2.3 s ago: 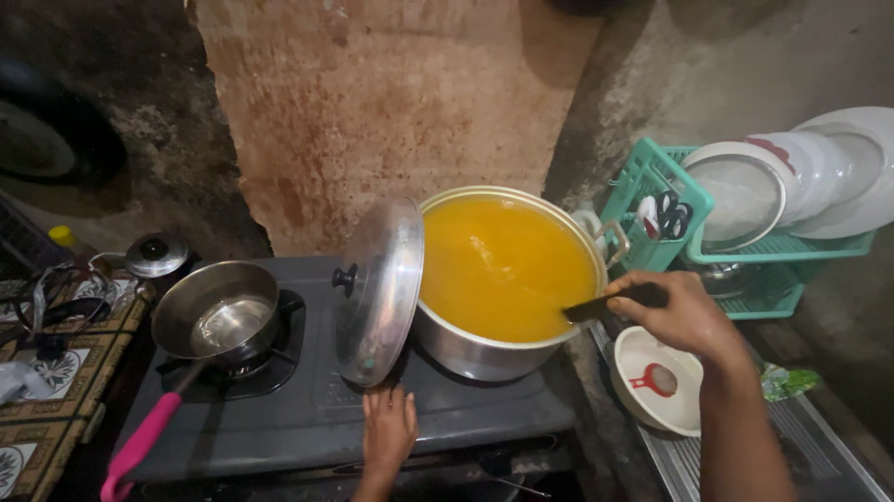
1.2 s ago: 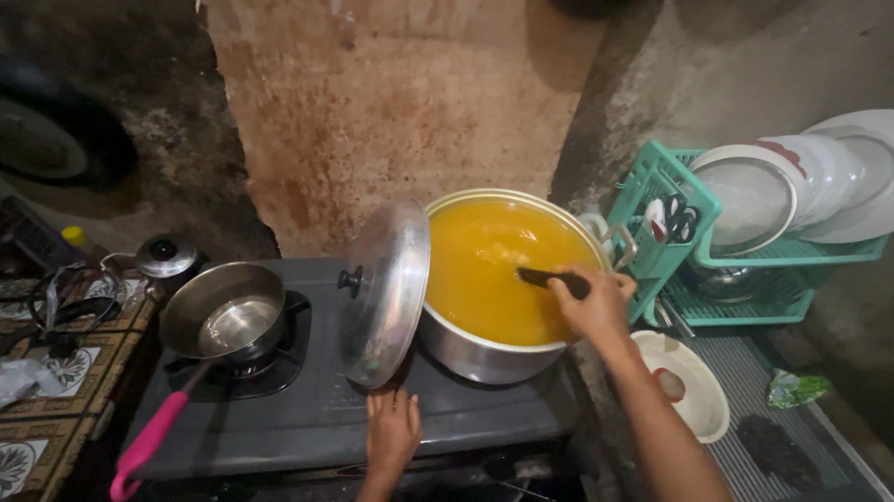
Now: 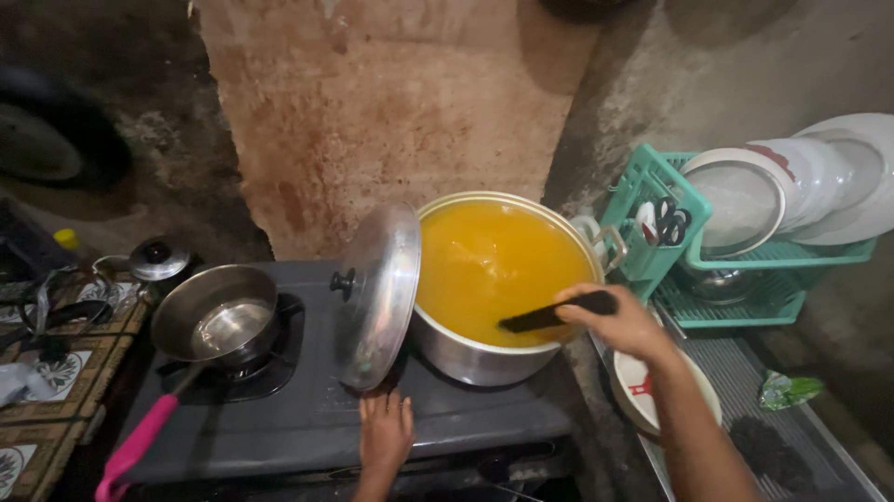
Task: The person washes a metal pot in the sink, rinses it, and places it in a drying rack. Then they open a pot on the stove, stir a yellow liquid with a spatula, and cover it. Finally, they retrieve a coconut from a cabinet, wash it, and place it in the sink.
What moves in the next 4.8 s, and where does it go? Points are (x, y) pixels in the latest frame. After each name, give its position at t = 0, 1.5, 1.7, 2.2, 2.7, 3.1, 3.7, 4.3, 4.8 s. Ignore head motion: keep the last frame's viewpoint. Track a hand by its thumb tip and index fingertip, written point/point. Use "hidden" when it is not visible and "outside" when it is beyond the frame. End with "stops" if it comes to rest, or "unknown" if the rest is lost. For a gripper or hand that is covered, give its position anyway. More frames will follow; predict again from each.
long black spatula: (534, 319) (511, 326) (469, 333) (459, 303) (537, 289) (558, 307) (499, 310) (520, 283) (554, 304)
right hand: (563, 313)/(558, 304) (527, 323)/(532, 307) (486, 334)/(493, 319) (469, 311)/(483, 302) (543, 298)/(553, 286) (561, 308)/(565, 288) (523, 307)/(521, 295) (526, 291)/(537, 278) (560, 306)/(566, 290)

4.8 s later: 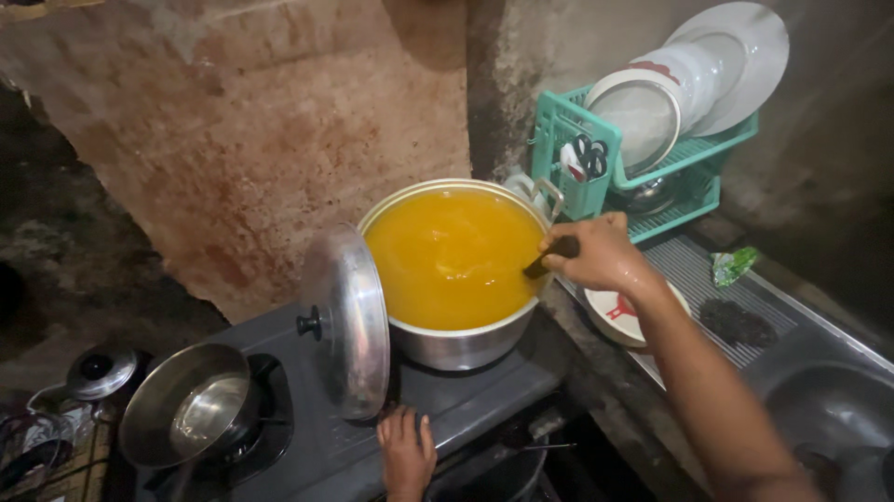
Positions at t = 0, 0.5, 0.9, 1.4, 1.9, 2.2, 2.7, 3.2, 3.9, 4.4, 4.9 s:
long black spatula: (541, 265) (503, 298) (472, 286) (525, 266) (540, 275) (502, 284) (464, 266) (519, 262) (525, 286) (525, 292) (524, 294)
right hand: (547, 264)/(547, 249) (520, 287)/(515, 275) (491, 292)/(494, 278) (532, 275)/(533, 261) (553, 259)/(545, 249) (520, 270)/(512, 261) (477, 269)/(480, 255) (533, 271)/(534, 257) (575, 366)/(580, 352) (568, 374)/(573, 364) (568, 376)/(574, 366)

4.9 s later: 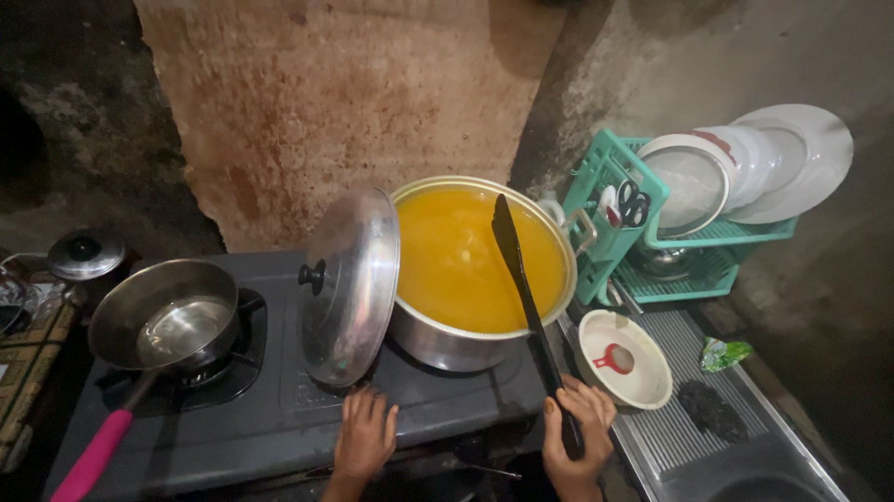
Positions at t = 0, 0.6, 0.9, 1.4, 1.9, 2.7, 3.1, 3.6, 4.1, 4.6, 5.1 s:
long black spatula: (531, 310) (531, 310) (530, 309) (532, 307) (535, 310) (582, 310) (687, 355) (591, 351) (337, 368) (191, 369) (195, 348)
left hand: (395, 409)/(384, 395) (394, 409)/(382, 393) (394, 408)/(383, 394) (396, 409)/(384, 395) (397, 409)/(386, 396) (401, 412)/(392, 397) (402, 409)/(393, 394) (391, 419)/(384, 404) (294, 453)/(287, 444) (206, 477)/(199, 463) (181, 476)/(176, 461)
right hand: (551, 401)/(560, 394) (550, 399)/(560, 392) (549, 399)/(561, 392) (550, 399)/(562, 392) (553, 399)/(566, 394) (673, 419)/(650, 402) (781, 490)/(743, 457) (696, 456)/(663, 433) (463, 444)/(430, 411) (274, 411)/(260, 393) (252, 394)/(244, 376)

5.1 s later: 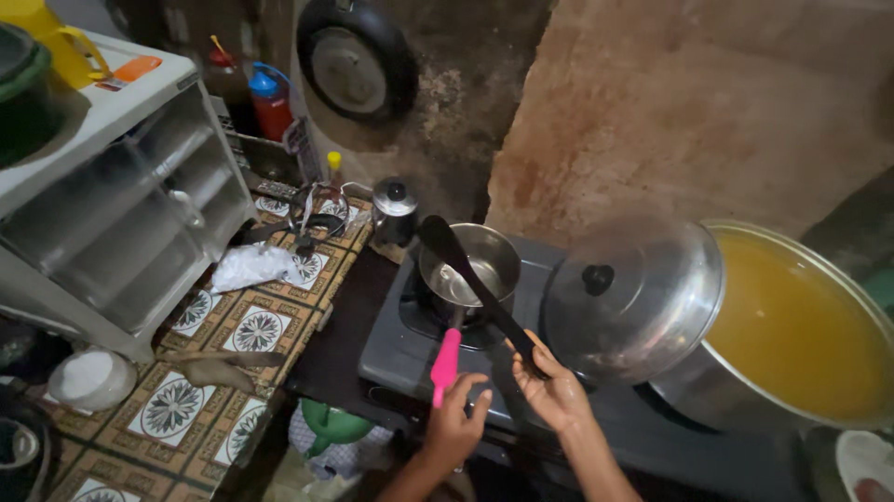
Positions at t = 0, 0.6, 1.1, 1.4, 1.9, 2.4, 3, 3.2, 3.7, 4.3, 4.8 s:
metal pot lid with black knob: (629, 297) (629, 297) (638, 282) (635, 284) (738, 285) (878, 308) (823, 303) (817, 306) (761, 311) stops
left hand: (487, 393)/(483, 379) (484, 400)/(481, 385) (530, 423)/(530, 393) (540, 425)/(539, 397) (595, 434)/(594, 406) (628, 434)/(627, 404) (607, 430)/(603, 402) (605, 432)/(601, 403) (619, 447)/(610, 416) (575, 442)/(570, 444) (545, 463)/(549, 440)
right hand: (538, 352)/(524, 332) (583, 345)/(593, 325) (579, 267)/(584, 267) (580, 265)/(584, 265) (728, 253)/(727, 245) outside (833, 273)/(825, 262) (827, 273)/(821, 261) (829, 287)/(824, 264) (687, 348)/(693, 324) (535, 418)/(541, 395)

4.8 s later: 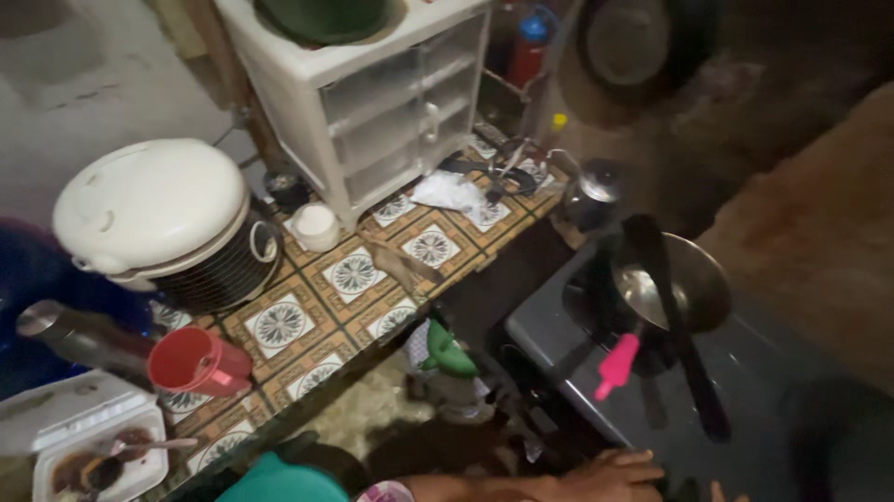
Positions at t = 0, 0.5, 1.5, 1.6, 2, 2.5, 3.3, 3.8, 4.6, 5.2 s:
translucent plastic cabinet door panel: (377, 132) (377, 132) (377, 132) (377, 132) (377, 132) (377, 132) (377, 132) (407, 136) (337, 223) (334, 275)
left hand: outside/(651, 501) (585, 496)/(596, 484) outside outside outside outside (366, 167)/(349, 145) (362, 122)/(349, 110) (277, 165)/(262, 166) (281, 221)/(266, 233)
right hand: (651, 472)/(671, 456) (617, 469)/(641, 455) outside outside outside outside (423, 256)/(435, 226) (410, 237)/(414, 221) (414, 259)/(423, 241) (397, 277)/(406, 265)

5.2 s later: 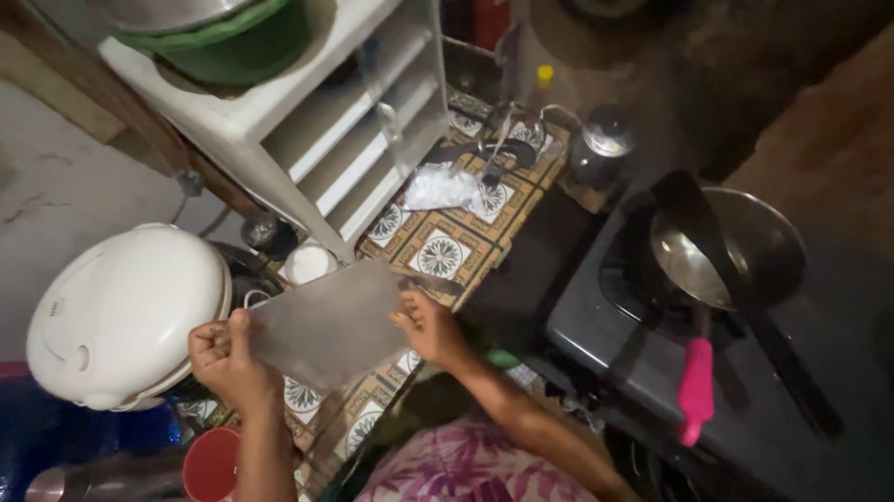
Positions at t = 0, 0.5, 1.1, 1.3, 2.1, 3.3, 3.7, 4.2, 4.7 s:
translucent plastic cabinet door panel: (327, 323) (332, 335) (345, 328) (347, 325) (357, 165) (365, 157) (363, 151) (360, 149) (370, 147)
left hand: (239, 314)/(228, 333) (244, 336)/(235, 353) (308, 355)/(294, 348) (314, 354)/(309, 346) (312, 207)/(308, 202) (324, 181)/(319, 183) (325, 177)/(317, 178) (319, 177)/(314, 175) (327, 180)/(322, 180)
right hand: (395, 319)/(402, 301) (395, 323)/(404, 310) (397, 320)/(408, 312) (396, 312)/(405, 302) (412, 294)/(419, 269) (414, 220)/(417, 209) (398, 211)/(400, 199) (391, 203)/(395, 193) (393, 205)/(395, 196)

